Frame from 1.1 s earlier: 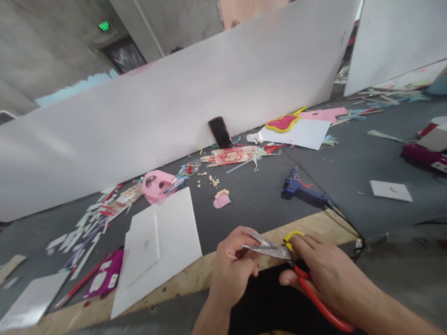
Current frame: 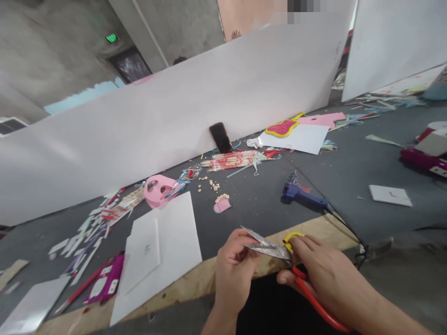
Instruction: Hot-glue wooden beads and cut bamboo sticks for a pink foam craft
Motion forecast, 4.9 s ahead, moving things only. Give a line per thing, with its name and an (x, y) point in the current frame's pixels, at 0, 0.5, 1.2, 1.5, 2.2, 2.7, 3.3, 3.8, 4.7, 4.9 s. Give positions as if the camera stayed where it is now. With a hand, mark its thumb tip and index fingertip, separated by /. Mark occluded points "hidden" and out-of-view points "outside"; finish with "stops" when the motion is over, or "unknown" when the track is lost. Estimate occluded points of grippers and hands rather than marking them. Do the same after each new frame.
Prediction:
red and yellow scissors: (289, 256) (289, 261) (287, 257) (288, 258) (285, 252) (271, 252) (281, 264) (278, 258) (280, 258) (280, 255)
left hand: (260, 246)/(264, 250) (265, 254)/(261, 254) (260, 247)/(261, 253) (262, 248)/(260, 254) (252, 245)/(255, 246) (239, 244)/(244, 245) (246, 249)/(254, 249) (246, 246)/(251, 249) stops
right hand: (277, 272)/(295, 263) (278, 271)/(295, 266) (277, 278)/(296, 261) (277, 263)/(294, 261) (278, 263)/(288, 254) (277, 270)/(274, 247) (291, 266)/(275, 254) (276, 266)/(278, 252) (275, 274)/(283, 256) (274, 290)/(281, 251)

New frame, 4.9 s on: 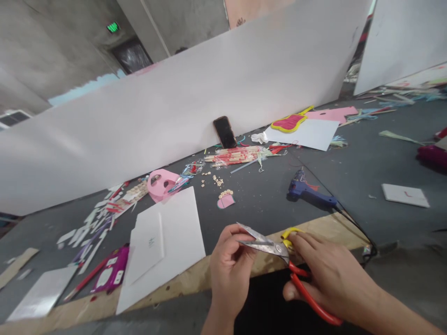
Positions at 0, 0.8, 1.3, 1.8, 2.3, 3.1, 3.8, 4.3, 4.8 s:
right hand: (281, 289)/(287, 250) (279, 269)/(295, 266) (280, 275)/(296, 258) (281, 274)/(300, 264) (280, 272)/(297, 262) (282, 264)/(299, 265) (282, 267)/(297, 260) (283, 263)/(298, 268) (280, 277)/(297, 257)

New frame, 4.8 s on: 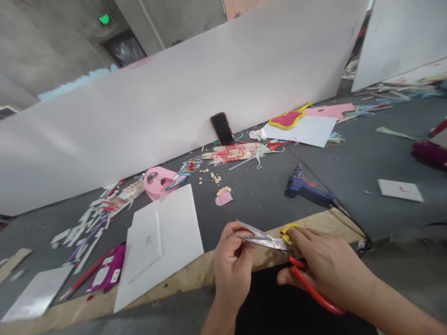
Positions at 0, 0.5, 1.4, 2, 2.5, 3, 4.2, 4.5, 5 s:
bamboo stick: (257, 236) (257, 236) (257, 234) (257, 233) (257, 233) (257, 234) (258, 234) (256, 233) (254, 226)
left hand: (253, 239)/(259, 244) (256, 240)/(260, 245) (253, 237)/(259, 242) (256, 237)/(258, 242) (256, 235)/(262, 240) (255, 235)/(259, 245) (257, 236)/(261, 244) (255, 235)/(259, 241) (253, 226)/(256, 232)
right hand: (278, 272)/(295, 252) (279, 258)/(295, 258) (276, 266)/(294, 251) (279, 257)/(295, 257) (279, 265)/(290, 244) (280, 254)/(295, 255) (280, 256)/(296, 255) (280, 257)/(293, 257) (276, 247)/(292, 253)

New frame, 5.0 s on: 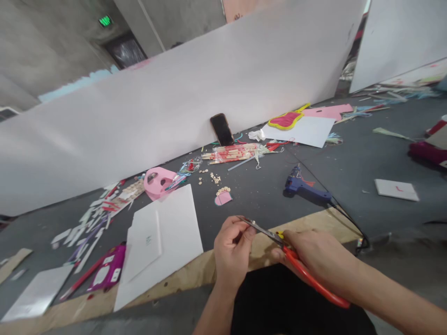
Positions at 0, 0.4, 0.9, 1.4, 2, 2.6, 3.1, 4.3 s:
red and yellow scissors: (286, 246) (267, 218) (271, 215) (269, 218) (325, 213) (307, 230) (285, 236) (285, 241)
bamboo stick: (252, 225) (245, 231) (235, 239) (244, 219) (243, 225) (250, 215) (254, 228) (256, 228)
left hand: (252, 225)/(255, 231) (242, 202)/(242, 205) (243, 195)/(242, 196) (252, 188)/(251, 188) (239, 195)/(239, 191) (250, 211)/(253, 214) (256, 225)/(256, 229) (259, 228)/(258, 230)
right hand: (275, 246)/(290, 252) (253, 220)/(275, 238) (272, 197)/(264, 241) (277, 198)/(255, 236) (322, 215)/(306, 236) (296, 240)/(297, 237) (282, 246)/(292, 240) (278, 250)/(290, 243)

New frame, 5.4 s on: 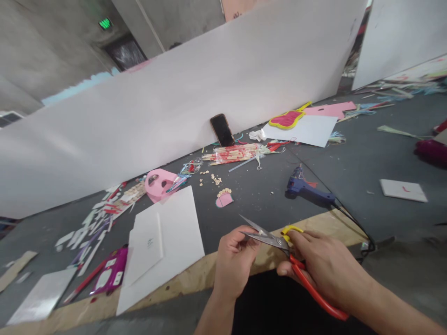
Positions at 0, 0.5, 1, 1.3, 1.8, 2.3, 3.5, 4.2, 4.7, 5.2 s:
right hand: (279, 258)/(296, 256) (279, 255)/(291, 246) (277, 263)/(292, 248) (277, 258)/(295, 256) (277, 253)/(293, 254) (278, 260)/(291, 246) (279, 261)/(291, 244) (279, 257)/(297, 261) (277, 253)/(290, 247) (278, 254)/(291, 243)

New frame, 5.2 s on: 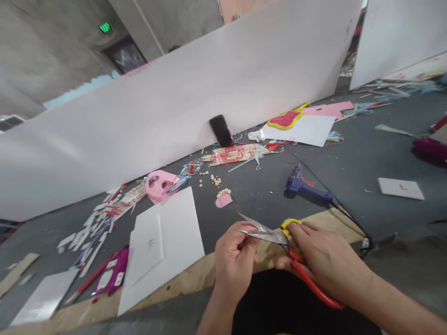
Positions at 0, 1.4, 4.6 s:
red and yellow scissors: (287, 242) (284, 233) (357, 182)
bamboo stick: (258, 231) (251, 223) hidden
left hand: (257, 231)/(262, 238) (255, 222)/(258, 228) unknown
right hand: (276, 253)/(289, 242) (278, 251)/(288, 236) (364, 188)/(372, 189)

